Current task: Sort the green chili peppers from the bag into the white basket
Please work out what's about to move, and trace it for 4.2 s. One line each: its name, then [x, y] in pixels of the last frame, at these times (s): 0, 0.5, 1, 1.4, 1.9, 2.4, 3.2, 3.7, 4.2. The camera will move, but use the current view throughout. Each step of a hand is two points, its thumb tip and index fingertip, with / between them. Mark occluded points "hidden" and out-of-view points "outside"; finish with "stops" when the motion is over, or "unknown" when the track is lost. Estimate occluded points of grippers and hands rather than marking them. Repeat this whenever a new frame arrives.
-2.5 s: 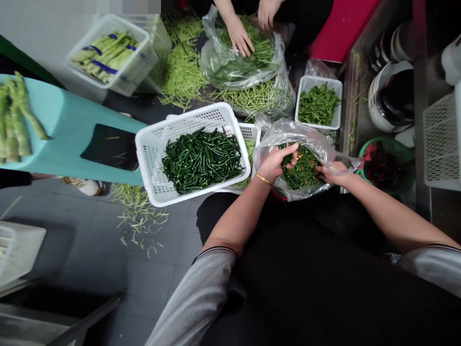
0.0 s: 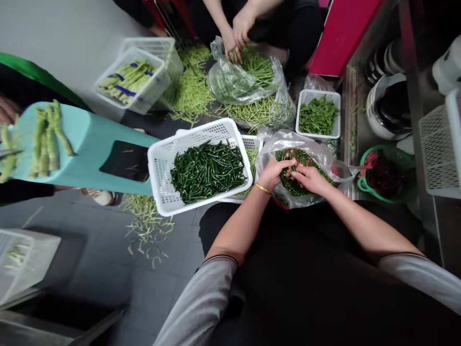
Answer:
clear plastic bag of chili peppers and stems: [301, 171] [305, 166] [305, 168] [310, 165] [306, 176] [304, 170] [301, 179] stops
handful of green chili peppers: [286, 171] [277, 155] [274, 146] [264, 141] [267, 156] [230, 152] hidden hidden hidden
left hand: [301, 159]/[292, 162] [292, 145]/[285, 146] [290, 147]/[280, 143] [277, 149]/[270, 144] [278, 161]/[272, 160] [247, 156]/[238, 155] [279, 212]/[276, 215] [294, 227]/[288, 221] [287, 192]/[285, 193]
right hand: [293, 170]/[296, 178] [310, 141]/[308, 141] [303, 198]/[296, 187] [320, 193]/[308, 191] [323, 220]/[317, 218] [315, 149]/[308, 145] [317, 180]/[313, 172] [303, 176]/[303, 174] [315, 166]/[312, 168]

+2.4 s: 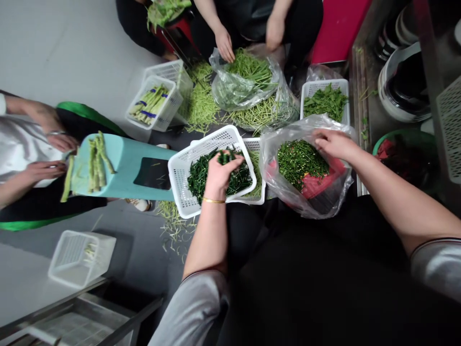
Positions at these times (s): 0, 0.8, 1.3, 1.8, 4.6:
clear plastic bag of chili peppers and stems: [305, 167] [303, 177] [299, 179] [303, 178] [305, 175]
left hand: [243, 160]/[235, 160] [280, 211]/[278, 214] [293, 225]/[289, 220] [290, 190]/[289, 192] [286, 142]/[288, 146]
right hand: [314, 145]/[308, 141] [321, 176]/[317, 169] [307, 173]/[308, 171] [317, 161]/[316, 164] [299, 188]/[295, 180]

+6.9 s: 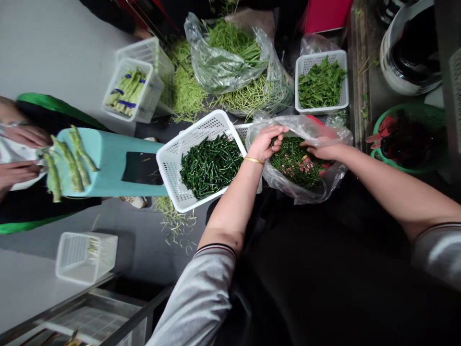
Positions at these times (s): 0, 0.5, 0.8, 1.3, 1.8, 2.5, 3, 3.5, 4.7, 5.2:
clear plastic bag of chili peppers and stems: [303, 159] [301, 159] [301, 160] [299, 158] [303, 145] [307, 148] [295, 149] [300, 150] [305, 147] [309, 146]
small bunch of green chili peppers: [274, 141] [276, 143] [285, 153] hidden hidden hidden hidden hidden hidden [296, 144]
left hand: [284, 126]/[286, 128] [286, 129]/[286, 135] [290, 137]/[293, 149] [273, 116]/[272, 118] [249, 97]/[252, 96] [250, 126]/[254, 119] [237, 138]/[242, 133] [255, 158]/[255, 145] [297, 146]/[295, 150] [297, 139]/[296, 153]
right hand: [309, 150]/[302, 148] [304, 153]/[306, 153] [296, 147]/[297, 147] [302, 159]/[297, 158] [328, 124]/[343, 96] [390, 80]/[367, 79] unknown

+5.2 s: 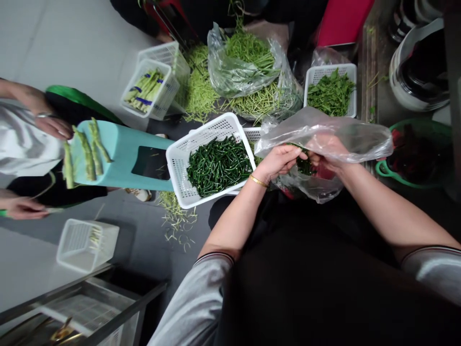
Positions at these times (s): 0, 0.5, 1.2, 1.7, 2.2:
clear plastic bag of chili peppers and stems: [316, 154] [314, 154] [315, 158] [318, 147] [317, 140]
small bunch of green chili peppers: [303, 151] [283, 161] hidden hidden hidden
left hand: [304, 146]/[302, 159] [285, 147]/[284, 159] [280, 186]/[273, 170] [274, 165]/[269, 142] [272, 170]/[268, 140]
right hand: [305, 145]/[310, 151] [303, 143]/[303, 145] [285, 223]/[280, 197] [320, 198]/[318, 197] [328, 176]/[317, 175]

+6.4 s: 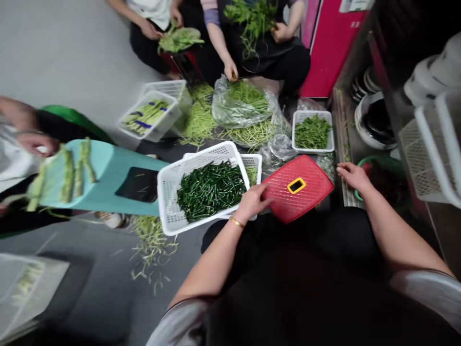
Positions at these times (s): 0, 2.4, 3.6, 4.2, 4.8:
red plastic stool with yellow handle: [297, 186] [296, 205] [295, 203] [293, 208] [289, 214]
clear plastic bag of leafy scraps: [326, 165] hidden [313, 163] [314, 163] [322, 143]
left hand: [273, 198]/[272, 187] [276, 199]/[275, 188] [277, 197]/[274, 186] [271, 205]/[269, 198] [267, 213]/[262, 204]

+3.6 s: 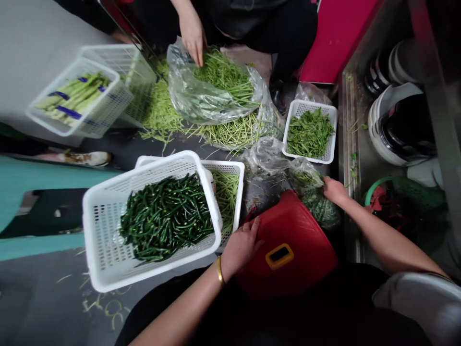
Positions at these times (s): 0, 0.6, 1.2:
red plastic stool with yellow handle: [285, 250] [281, 266] [275, 271]
clear plastic bag of leafy scraps: [314, 192] [315, 190] [333, 175]
left hand: [260, 240]/[258, 219] [248, 259]/[249, 243] [242, 271]/[238, 250]
right hand: [326, 188]/[322, 184] [334, 181]/[331, 176] [381, 152]/[374, 146]

